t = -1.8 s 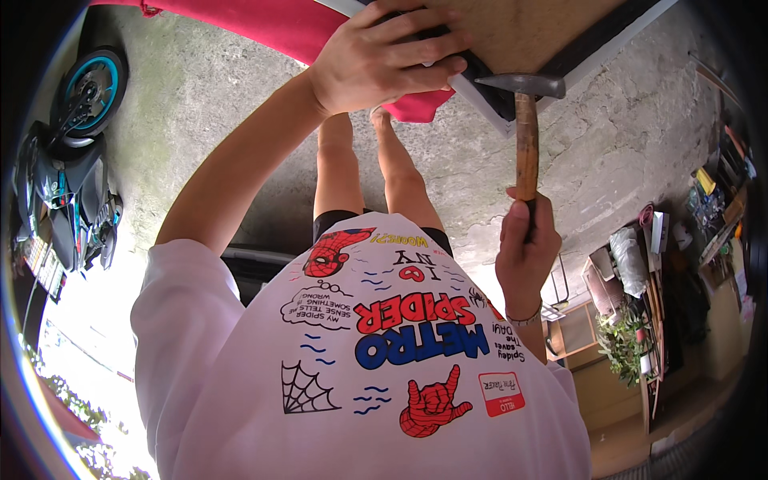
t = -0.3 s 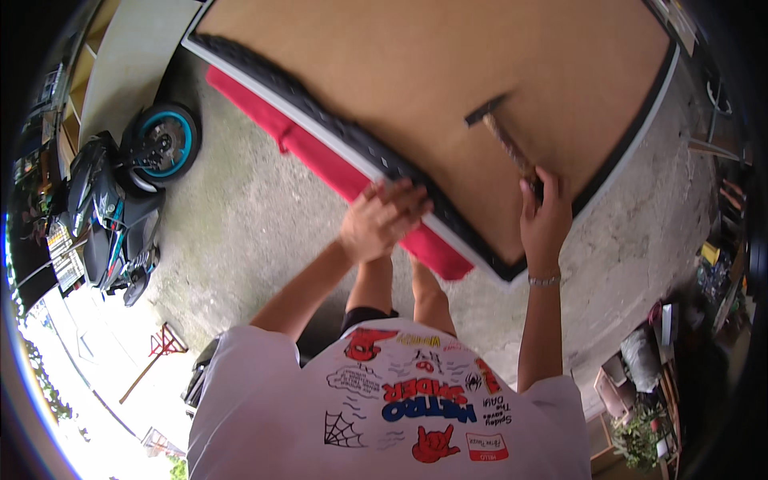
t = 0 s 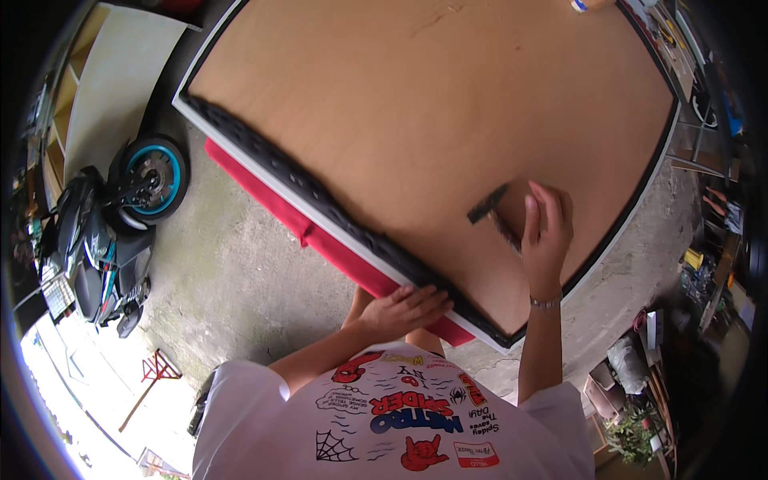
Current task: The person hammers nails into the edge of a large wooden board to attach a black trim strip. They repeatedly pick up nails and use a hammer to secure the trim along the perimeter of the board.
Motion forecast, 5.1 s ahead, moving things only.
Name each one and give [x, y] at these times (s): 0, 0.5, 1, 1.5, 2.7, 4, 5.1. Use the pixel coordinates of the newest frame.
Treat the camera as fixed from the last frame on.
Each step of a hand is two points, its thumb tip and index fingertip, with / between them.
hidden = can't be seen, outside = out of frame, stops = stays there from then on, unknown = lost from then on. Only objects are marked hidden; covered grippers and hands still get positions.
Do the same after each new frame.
wooden-handled hammer: [505, 229] [507, 237] [507, 237] [507, 237] [507, 237] [507, 237] [534, 245]
small brass key-like piece: hidden outside [439, 7] [435, 22] [435, 22] hidden hidden
left hand: [417, 314]/[445, 301] [424, 329]/[449, 315] [428, 329]/[452, 316] [427, 327]/[451, 312] [430, 334]/[452, 314] [397, 317]/[407, 295] [418, 302]/[421, 299]
right hand: [527, 194]/[531, 182] [489, 6]/outside [452, 6]/outside outside [496, 75]/[496, 76] [454, 257]/[456, 245] [534, 252]/[546, 242]

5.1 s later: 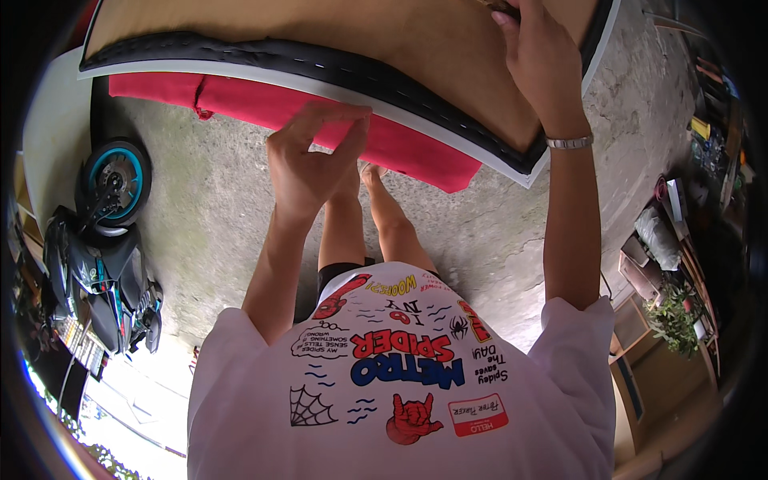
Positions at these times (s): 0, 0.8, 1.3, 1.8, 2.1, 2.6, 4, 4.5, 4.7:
wooden-handled hammer: [504, 10] [531, 106] [499, 124] [475, 131] [464, 132] [513, 132] [476, 129] [486, 132] [475, 135]
single small nail: hidden [386, 104] [391, 101] [401, 94] [404, 93] [407, 92] hidden hidden hidden
left hand: [362, 122]/[361, 112] [375, 103]/[380, 100] [383, 107]/[384, 100] [392, 104]/[392, 97] [394, 99]/[394, 97] [397, 99]/[397, 96] [380, 107]/[390, 98] [375, 105]/[404, 108] [376, 105]/[401, 103]
right hand: [510, 22]/[521, 10] [541, 165]/[533, 157] [506, 189]/[504, 176] [489, 194]/[495, 177] [487, 192]/[495, 175] [502, 192]/[507, 175] [489, 189]/[490, 177] [499, 195]/[499, 183] [493, 198]/[494, 183]

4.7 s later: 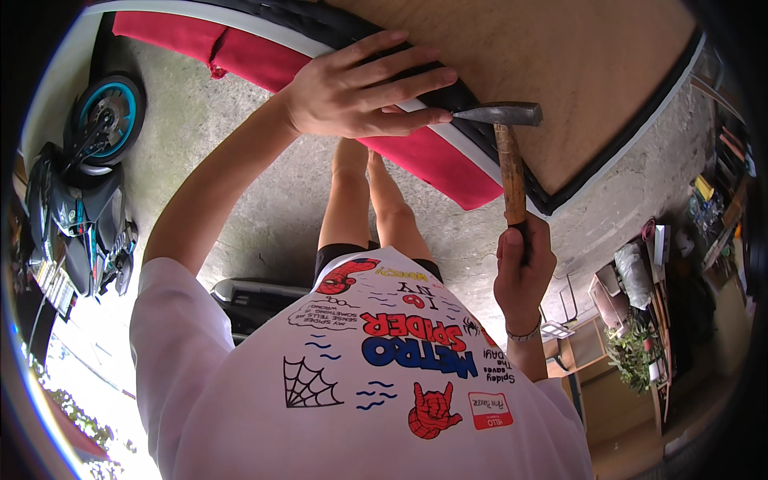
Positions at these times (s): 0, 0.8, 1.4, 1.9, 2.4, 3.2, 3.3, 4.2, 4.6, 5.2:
wooden-handled hammer: [510, 168] [548, 172] [502, 168] [510, 175] [561, 181] [499, 177] [567, 195] [567, 82] stops
left hand: [415, 105]/[445, 115] [415, 105]/[446, 112] [417, 106]/[442, 110] [432, 118]/[455, 53] [432, 119]/[450, 52] [435, 121]/[456, 56] [434, 118]/[452, 54] [402, 141]/[399, 79] [355, 118]/[389, 113] [442, 108]/[417, 72]
right hand: [507, 230]/[511, 214] [523, 231]/[522, 215] [513, 230]/[514, 215] [506, 233]/[509, 220] [529, 236]/[530, 216] [501, 233]/[510, 215] [516, 241]/[519, 223] [589, 158]/[610, 156] [565, 194]/[542, 174] [581, 208]/[553, 188]

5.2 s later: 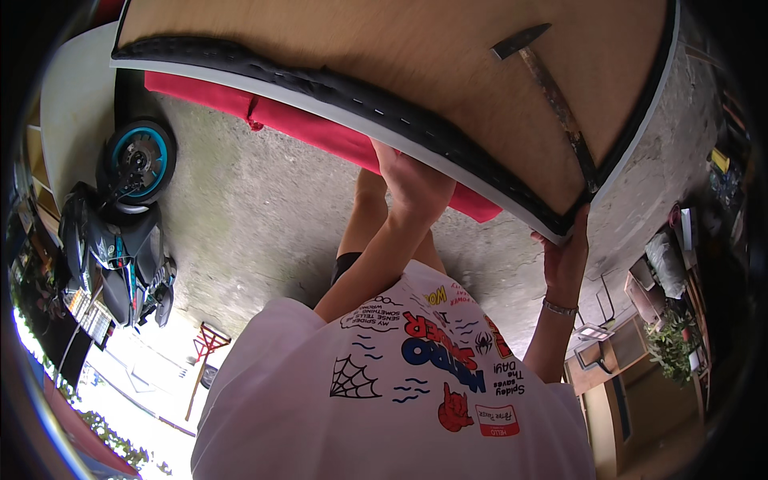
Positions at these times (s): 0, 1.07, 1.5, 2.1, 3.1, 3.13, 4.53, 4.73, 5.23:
left hand: [449, 138]/[423, 113] [348, 137]/[413, 95] [351, 135]/[420, 99] [353, 159]/[348, 136] [344, 165]/[318, 129] [328, 175]/[299, 145] [266, 80]/[263, 46] stops
right hand: [587, 207]/[561, 192] [586, 204]/[561, 189] [587, 205]/[563, 190] [579, 195]/[555, 182] [507, 213]/[498, 214] [498, 218]/[494, 218] [423, 141]/[461, 109] [425, 140]/[463, 108] [434, 76]/[473, 37]

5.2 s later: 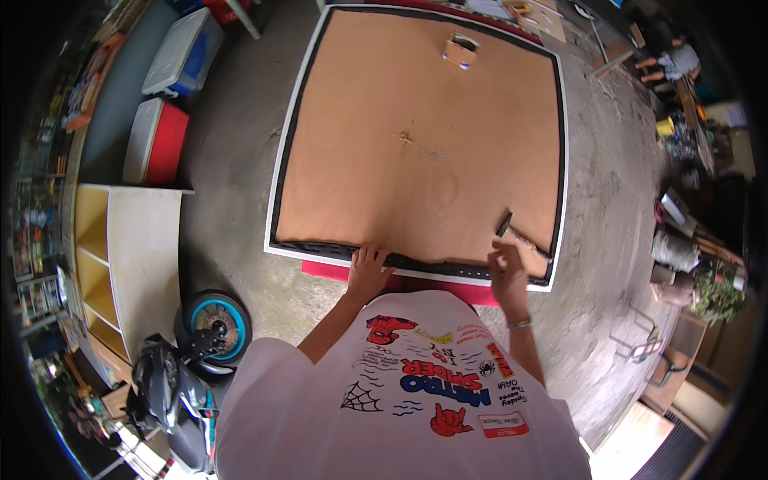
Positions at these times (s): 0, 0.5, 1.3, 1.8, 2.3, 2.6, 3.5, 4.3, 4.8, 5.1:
left hand: [394, 268]/[388, 249] [389, 268]/[385, 248] [385, 268]/[380, 249] [385, 268]/[379, 249] [386, 267]/[380, 248] [386, 267]/[380, 248] [383, 283]/[383, 252] [394, 274]/[395, 250] stops
right hand: [489, 258]/[496, 243] [610, 427]/[613, 415] [628, 450]/[622, 445] [627, 433]/[631, 425] [630, 384]/[643, 368] [534, 257]/[535, 241] [476, 284]/[485, 259] [464, 276]/[469, 264] stops

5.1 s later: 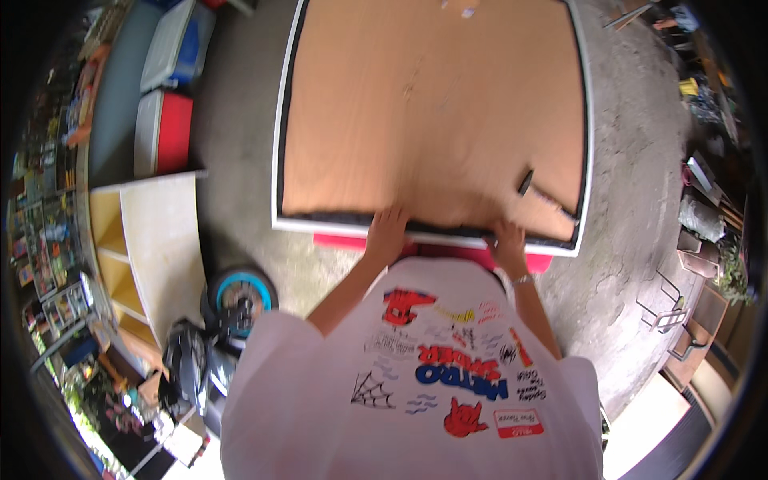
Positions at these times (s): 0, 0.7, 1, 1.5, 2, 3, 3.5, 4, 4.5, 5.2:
wooden-handled hammer: [547, 199] [547, 199] [547, 199] [519, 199] [527, 151] [528, 121] stops
black and yellow pliers: hidden hidden hidden hidden hidden outside outside outside [543, 29] [596, 112]
left hand: [409, 241]/[408, 215] [425, 227]/[414, 203] [531, 232]/[527, 213] [509, 181]/[486, 187] [509, 147]/[496, 147] [532, 5]/outside outside outside [542, 23]/[549, 25] [592, 105]/[596, 108]
right hand: [486, 240]/[494, 228] [563, 264]/[564, 260] [587, 288]/[587, 285] [610, 265]/[609, 262] [637, 144]/[635, 143] outside outside outside outside outside

